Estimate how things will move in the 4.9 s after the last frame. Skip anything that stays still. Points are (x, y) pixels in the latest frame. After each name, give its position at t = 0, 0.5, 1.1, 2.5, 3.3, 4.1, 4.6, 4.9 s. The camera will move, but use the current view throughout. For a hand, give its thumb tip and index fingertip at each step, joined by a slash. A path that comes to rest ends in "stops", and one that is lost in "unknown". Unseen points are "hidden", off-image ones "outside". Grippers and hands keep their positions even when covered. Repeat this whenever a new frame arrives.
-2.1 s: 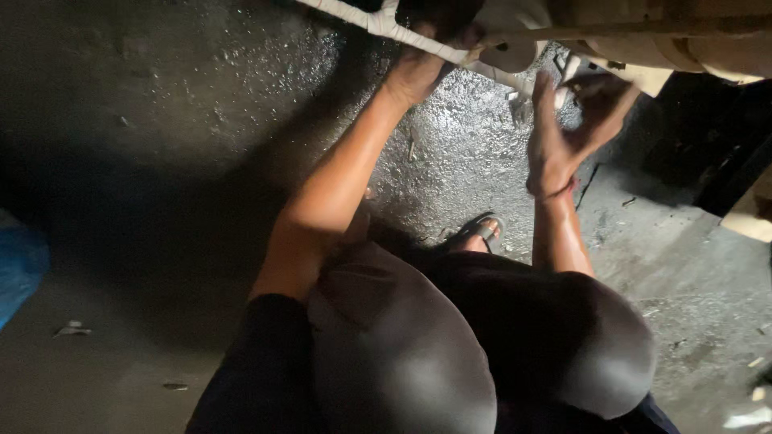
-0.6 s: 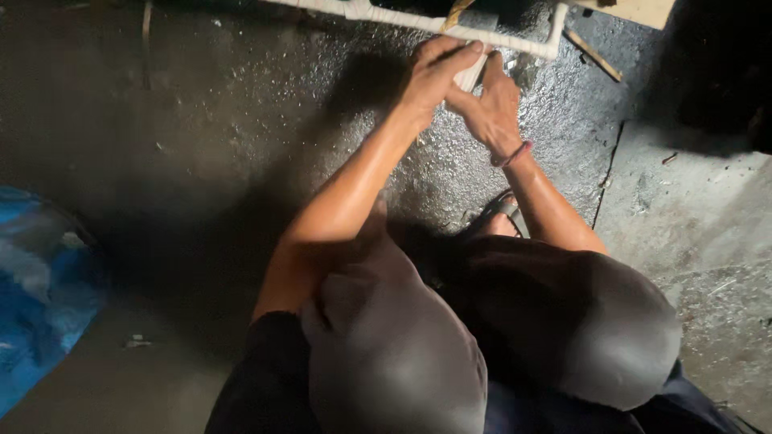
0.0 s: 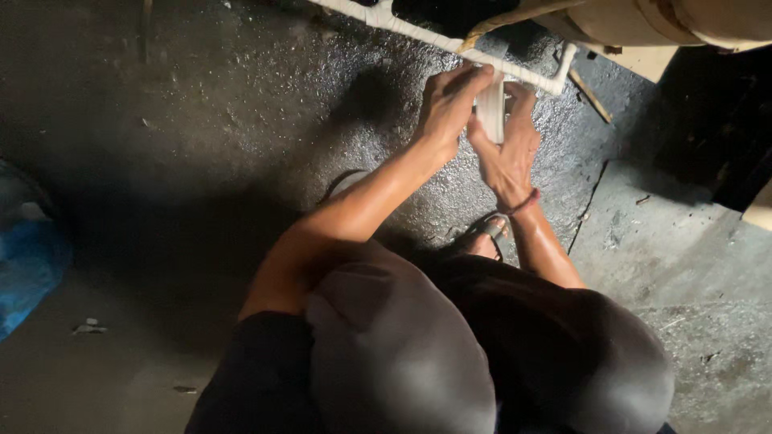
white tape roll: (490, 106) (517, 91) (544, 46) (487, 37) (458, 102) (454, 116) (475, 112) (481, 122)
left hand: (490, 77)/(490, 72) (491, 93)/(492, 71) (459, 45)/(473, 42) (459, 65)/(458, 53) (434, 125)/(450, 126) (464, 97)/(466, 93) (454, 134)/(460, 92) (475, 160)/(466, 98)
right hand: (471, 117)/(511, 85) (495, 97)/(523, 80) (537, 63)/(563, 50) (452, 88)/(497, 28) (446, 125)/(465, 69) (423, 113)/(455, 104) (458, 120)/(473, 98) (473, 111)/(464, 102)

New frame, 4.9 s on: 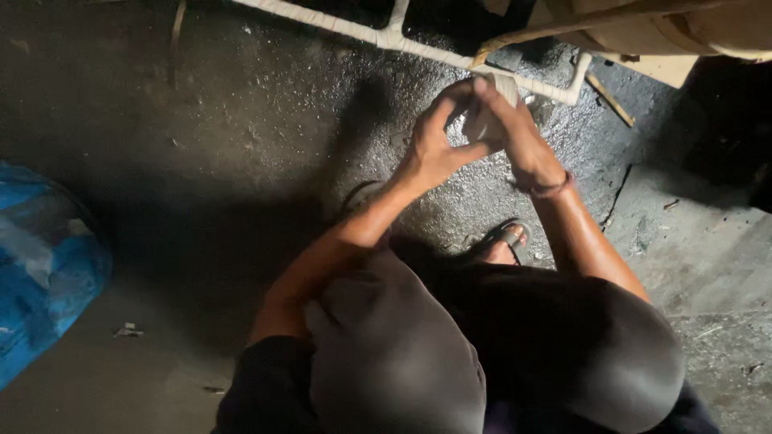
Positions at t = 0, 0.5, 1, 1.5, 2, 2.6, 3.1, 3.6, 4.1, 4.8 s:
white tape roll: (491, 108) (535, 85) (557, 33) (542, 11) (536, 6) (501, 15) (492, 27) (453, 66) (466, 102) (447, 80)
left hand: (488, 148)/(476, 86) (536, 124)/(508, 69) (467, 64)/(473, 49) (499, 38)/(511, 16) (486, 37)/(493, 40) (477, 54)/(477, 45) (464, 64)/(456, 53) (447, 108)/(454, 87) (432, 127)/(444, 88) (442, 54)/(449, 34)
right hand: (481, 96)/(474, 90) (529, 109)/(565, 78) (561, 30)/(585, 17) (556, 50)/outside (567, 40)/(564, 4) (541, 55)/(552, 44) (480, 70)/(507, 34) (459, 78)/(469, 63) (442, 103)/(467, 88) (482, 57)/(444, 70)

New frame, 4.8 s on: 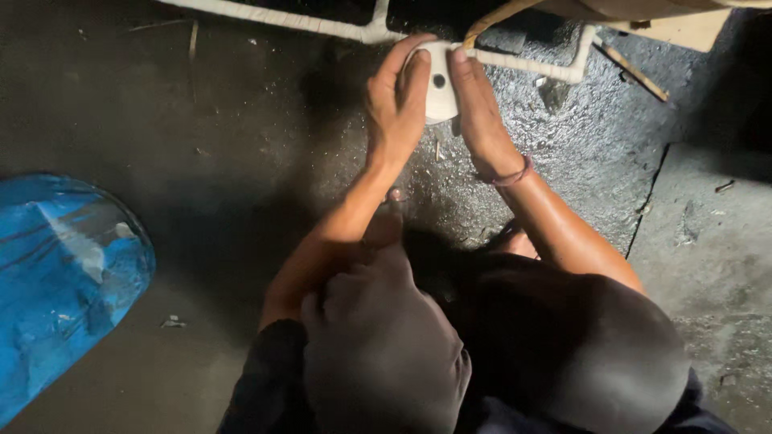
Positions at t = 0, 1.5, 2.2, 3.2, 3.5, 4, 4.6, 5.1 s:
white tape roll: (438, 82) (452, 35) (460, 70) (483, 16) (494, 19) (511, 24) (533, 31) (528, 66)
left hand: (426, 58)/(433, 37) (444, 26)/(437, 19) (461, 83)/(452, 52) (482, 26)/outside (467, 22)/(465, 15) (474, 12)/outside (468, 36)/(468, 27) (472, 27)/(471, 22)
right hand: (466, 55)/(438, 72) (435, 62)/(449, 50) (467, 109)/(481, 100) (497, 45)/(508, 9) (504, 37)/(515, 18) (505, 30)/(520, 9) (521, 47)/(564, 2) (521, 87)/(560, 36)

